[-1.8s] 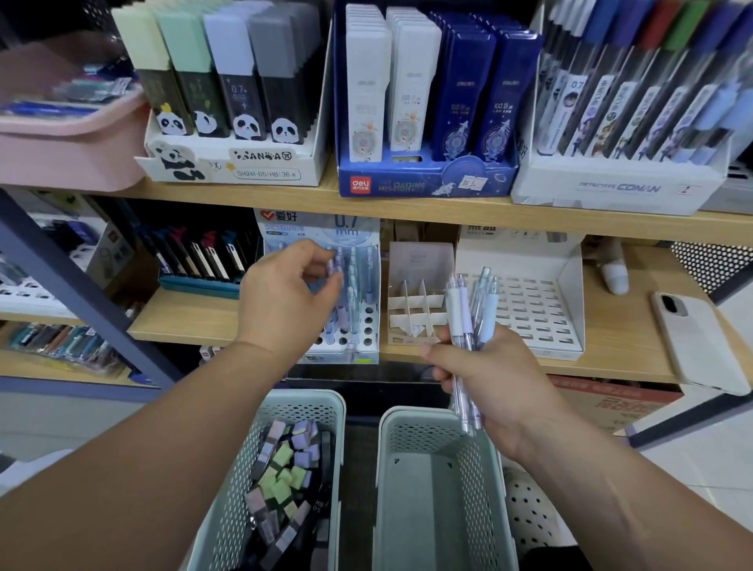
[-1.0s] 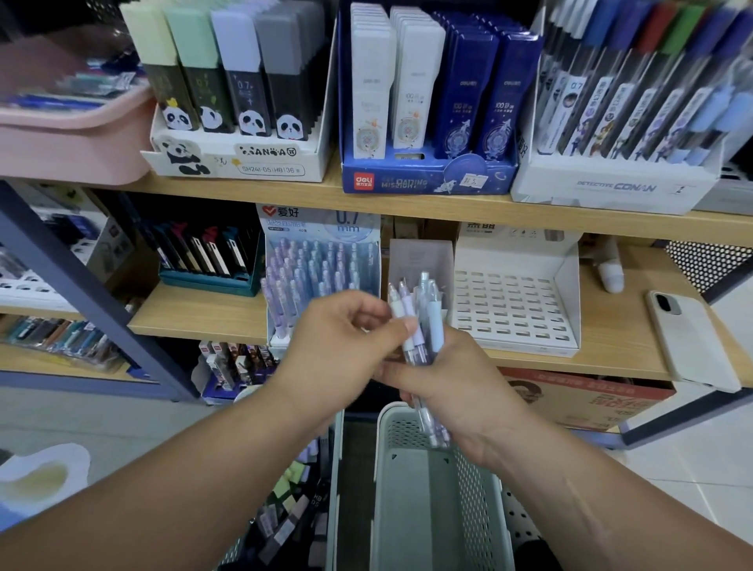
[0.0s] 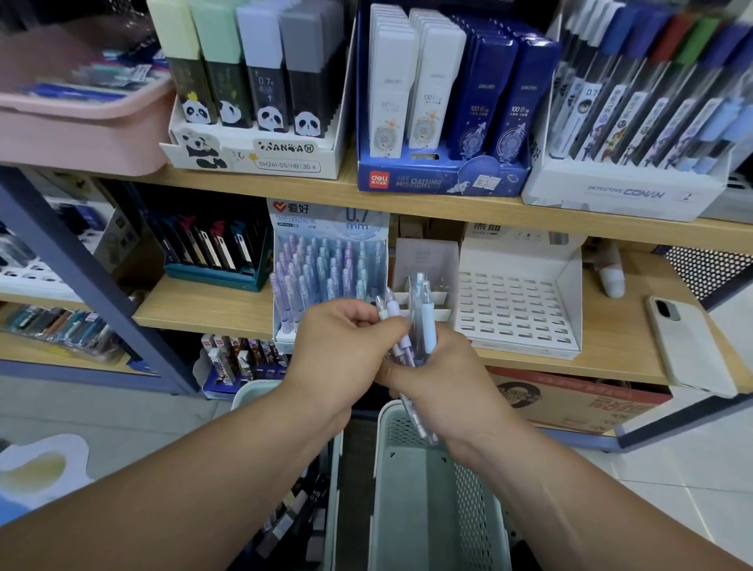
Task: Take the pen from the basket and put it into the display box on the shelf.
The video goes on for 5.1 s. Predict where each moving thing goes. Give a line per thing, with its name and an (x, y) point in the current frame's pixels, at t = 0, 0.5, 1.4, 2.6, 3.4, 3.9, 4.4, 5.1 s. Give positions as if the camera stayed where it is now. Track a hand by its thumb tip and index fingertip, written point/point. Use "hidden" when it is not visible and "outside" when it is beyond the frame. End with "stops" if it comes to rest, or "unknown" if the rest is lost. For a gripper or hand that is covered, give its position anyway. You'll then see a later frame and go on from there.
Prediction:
bunch of pastel pens: (416, 351) (416, 353) (435, 342) (443, 337) (475, 340) (479, 341) (450, 337) (383, 354)
lavender pen: (407, 359) (405, 359) (358, 318) (361, 332) (342, 296) (342, 300) hidden hidden
white pen: hidden hidden hidden hidden hidden hidden (431, 343) (305, 316)
left hand: (403, 323)/(396, 332) (400, 323)/(408, 327) (322, 294)/(326, 292) (364, 331)/(362, 337) (337, 275)/(326, 261) (343, 285)/(335, 275) (378, 288)/(368, 293) (277, 290)/(282, 294)
right hand: (364, 365)/(372, 342) (365, 374)/(376, 329) (395, 324)/(397, 327) (409, 319)/(412, 320) (439, 320)/(443, 320) (444, 321)/(446, 322) (411, 326)/(409, 319) (343, 336)/(340, 339)

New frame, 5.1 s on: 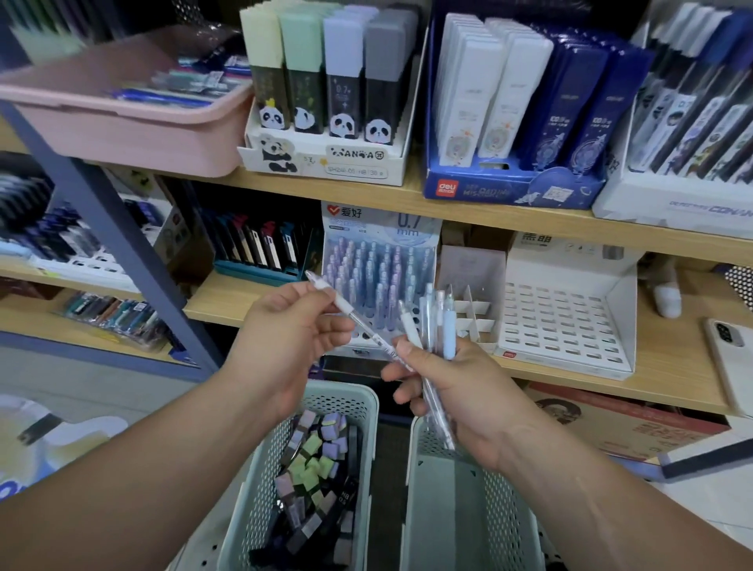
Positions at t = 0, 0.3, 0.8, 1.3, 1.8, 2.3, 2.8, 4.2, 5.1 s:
bunch of pastel pens: (435, 363) (461, 352) (446, 385) (479, 376) (521, 364) (546, 380) (551, 374) (487, 367) (507, 360)
white pen: (359, 320) (370, 333) (388, 394) (380, 392) (402, 318) (419, 270) (423, 279) hidden hidden
white pen: hidden hidden hidden hidden hidden (536, 396) (544, 391) (411, 317) (422, 389)
left hand: (332, 293)/(337, 296) (332, 331)/(324, 328) (382, 411)/(385, 407) (391, 371)/(401, 322) (399, 275)/(393, 258) (409, 241)/(403, 236) (421, 255)/(419, 253) (394, 282)/(403, 285) (439, 357)/(455, 314)
right hand: (396, 342)/(391, 344) (421, 330)/(421, 332) (397, 378)/(403, 369) (445, 347)/(441, 349) (483, 337)/(481, 345) (507, 349)/(514, 376) (513, 349)/(523, 374) (452, 340)/(438, 345) (458, 339)/(460, 335)

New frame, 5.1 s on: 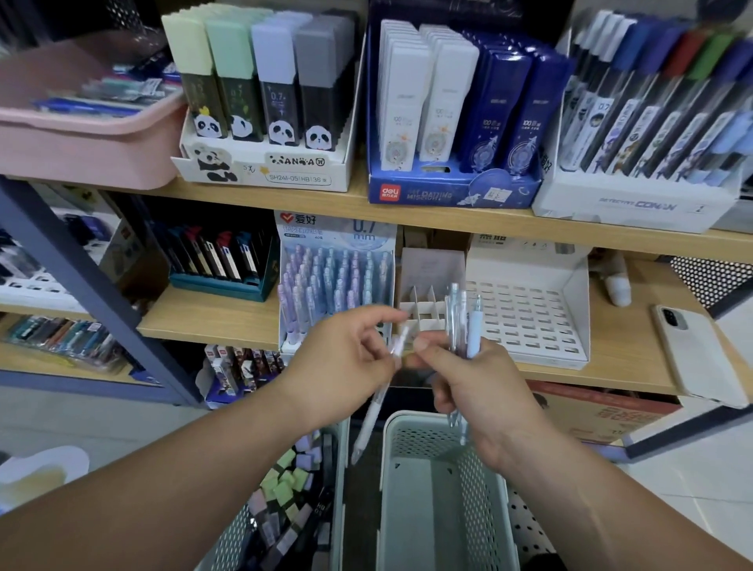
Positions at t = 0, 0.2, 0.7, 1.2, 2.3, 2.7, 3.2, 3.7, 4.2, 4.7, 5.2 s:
bunch of pastel pens: (462, 359) (483, 358) (509, 360) (512, 362) (474, 385) (443, 393) (439, 390) (425, 389) (441, 382) (446, 378) (402, 384)
white pen: (380, 394) (377, 324) (389, 287) (381, 291) hidden hidden hidden hidden hidden hidden hidden
light blue pen: hidden hidden hidden hidden (453, 380) (375, 343) (312, 323) (300, 298) (320, 297) (330, 304) hidden
light blue pen: hidden hidden hidden hidden (482, 389) (449, 398) (442, 393) (429, 392) (446, 385) (450, 381) (396, 393)
white pen: hidden hidden hidden hidden hidden (435, 381) (433, 384) (419, 383) (434, 376) (439, 371) (398, 369)
left hand: (396, 360)/(410, 317) (378, 300)/(382, 264) (385, 261)/(377, 253) (376, 266)/(371, 262) (438, 321)/(448, 336) (346, 300)/(354, 302) (286, 279)/(289, 269) (291, 267)/(289, 258) (313, 270)/(312, 265) (324, 290)/(322, 278) (390, 343)/(378, 367)
right hand: (415, 341)/(417, 337) (443, 339)/(439, 341) (468, 339)/(465, 344) (474, 335)/(468, 346) (435, 367)/(408, 368) (406, 363)/(387, 380) (402, 345)/(385, 368) (404, 330)/(373, 366) (424, 327)/(388, 359) (436, 321)/(389, 349) (376, 354)/(367, 366)

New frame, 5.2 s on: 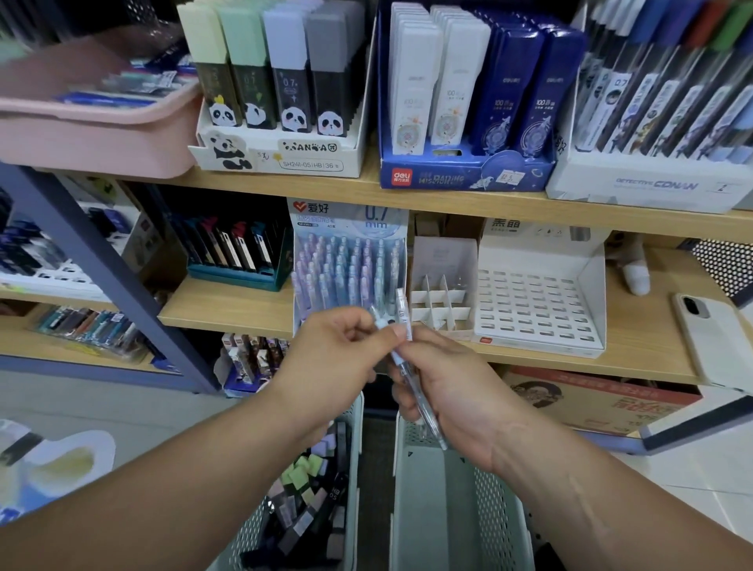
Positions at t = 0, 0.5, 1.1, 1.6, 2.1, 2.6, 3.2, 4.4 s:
light blue pen: (409, 377) (350, 309) (370, 341) (324, 288) (333, 282) (335, 295) hidden hidden
white pen: (412, 353) (439, 342) (424, 346) (447, 339) (472, 334) (471, 333) (442, 327) (390, 300)
left hand: (404, 328)/(392, 351) (328, 293)/(323, 290) (374, 346)/(366, 353) (323, 265)/(313, 234) (333, 265)/(327, 254) (335, 290)/(328, 282) (320, 320)/(291, 252) (328, 325)/(297, 249)
right hand: (389, 339)/(381, 351) (402, 330)/(400, 328) (401, 302)/(387, 335) (446, 298)/(413, 320) (471, 291)/(435, 314) (461, 298)/(455, 292) (431, 277)/(416, 287) (390, 286)/(392, 278)

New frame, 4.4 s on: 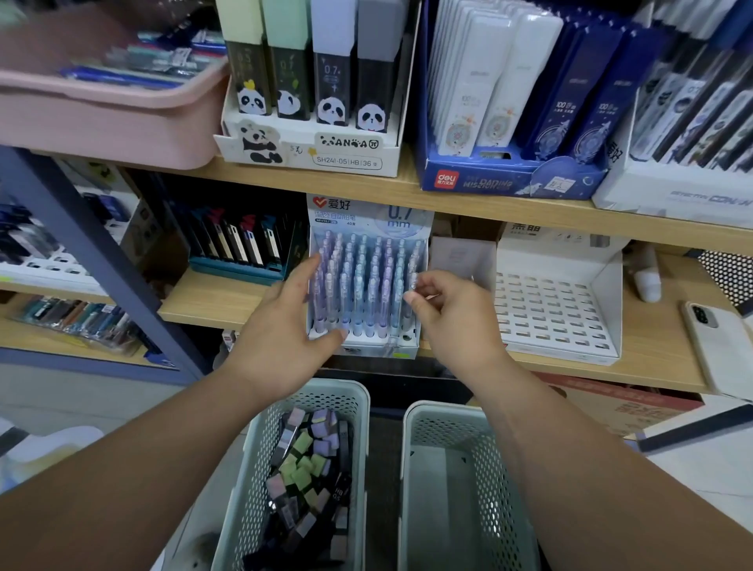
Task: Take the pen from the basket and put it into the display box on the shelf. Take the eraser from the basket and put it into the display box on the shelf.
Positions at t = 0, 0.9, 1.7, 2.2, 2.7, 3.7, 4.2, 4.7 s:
light blue 0.7 mm pen display box: (367, 278) (368, 272) (373, 262) stops
small divided display box: (461, 273) (454, 292) stops
bunch of purple and pink erasers: (325, 433) (325, 433) (325, 433) (325, 433) (321, 420) (315, 420) (292, 456) (210, 463)
left hand: (346, 329)/(316, 248) (387, 326)/(323, 315) (265, 415)/(238, 391) (242, 488)/(248, 450) (243, 496)/(248, 454) (289, 466)/(262, 400) (289, 494)/(287, 458) (227, 478)/(231, 462)
right hand: (411, 289)/(412, 280) (437, 358)/(441, 320) (404, 402)/(409, 382) (299, 445)/(319, 425) (295, 418)/(318, 415) (303, 421)/(322, 432) (269, 428)/(280, 442) (293, 461)/(306, 457)

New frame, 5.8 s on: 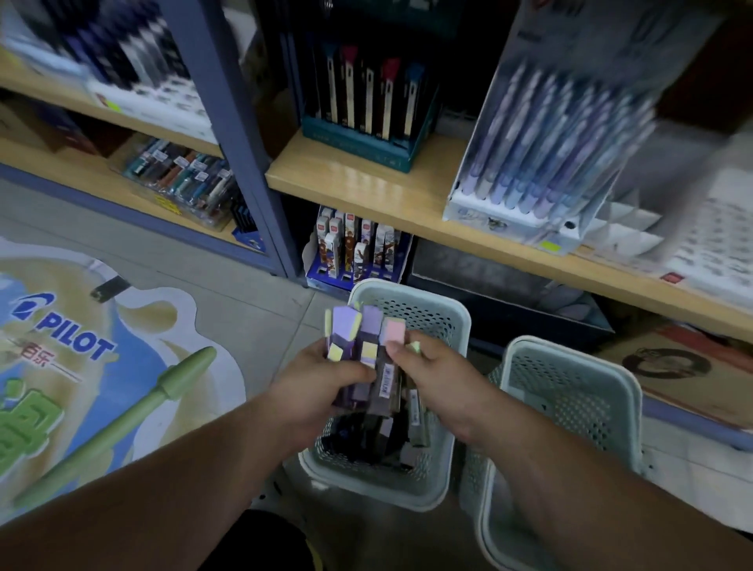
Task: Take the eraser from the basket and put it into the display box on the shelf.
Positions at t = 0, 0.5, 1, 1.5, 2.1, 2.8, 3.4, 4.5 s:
small divided display box: (641, 206) (641, 206) (641, 206) (641, 206) (637, 223) (674, 206) (646, 222) (646, 222)
bunch of purple and pink erasers: (362, 356) (573, 344) (662, 293) (551, 224) (552, 227) (590, 253) (554, 233) (541, 234)
green-capped erasers: (415, 394) (699, 419) outside (650, 272) (663, 279) (680, 273) (705, 211) (662, 208)
left hand: (376, 378)/(380, 352) (656, 400)/(608, 334) outside/(708, 279) (613, 241)/(588, 208) (607, 243)/(584, 210) (636, 280)/(621, 252) (601, 252)/(576, 222) (590, 257)/(568, 224)
right hand: (388, 339)/(375, 340) (660, 312)/(607, 338) (735, 270)/(707, 293) (640, 220)/(636, 222) (651, 226)/(651, 224) (655, 213)/(657, 197) (701, 156)/(692, 142) (650, 153)/(645, 140)

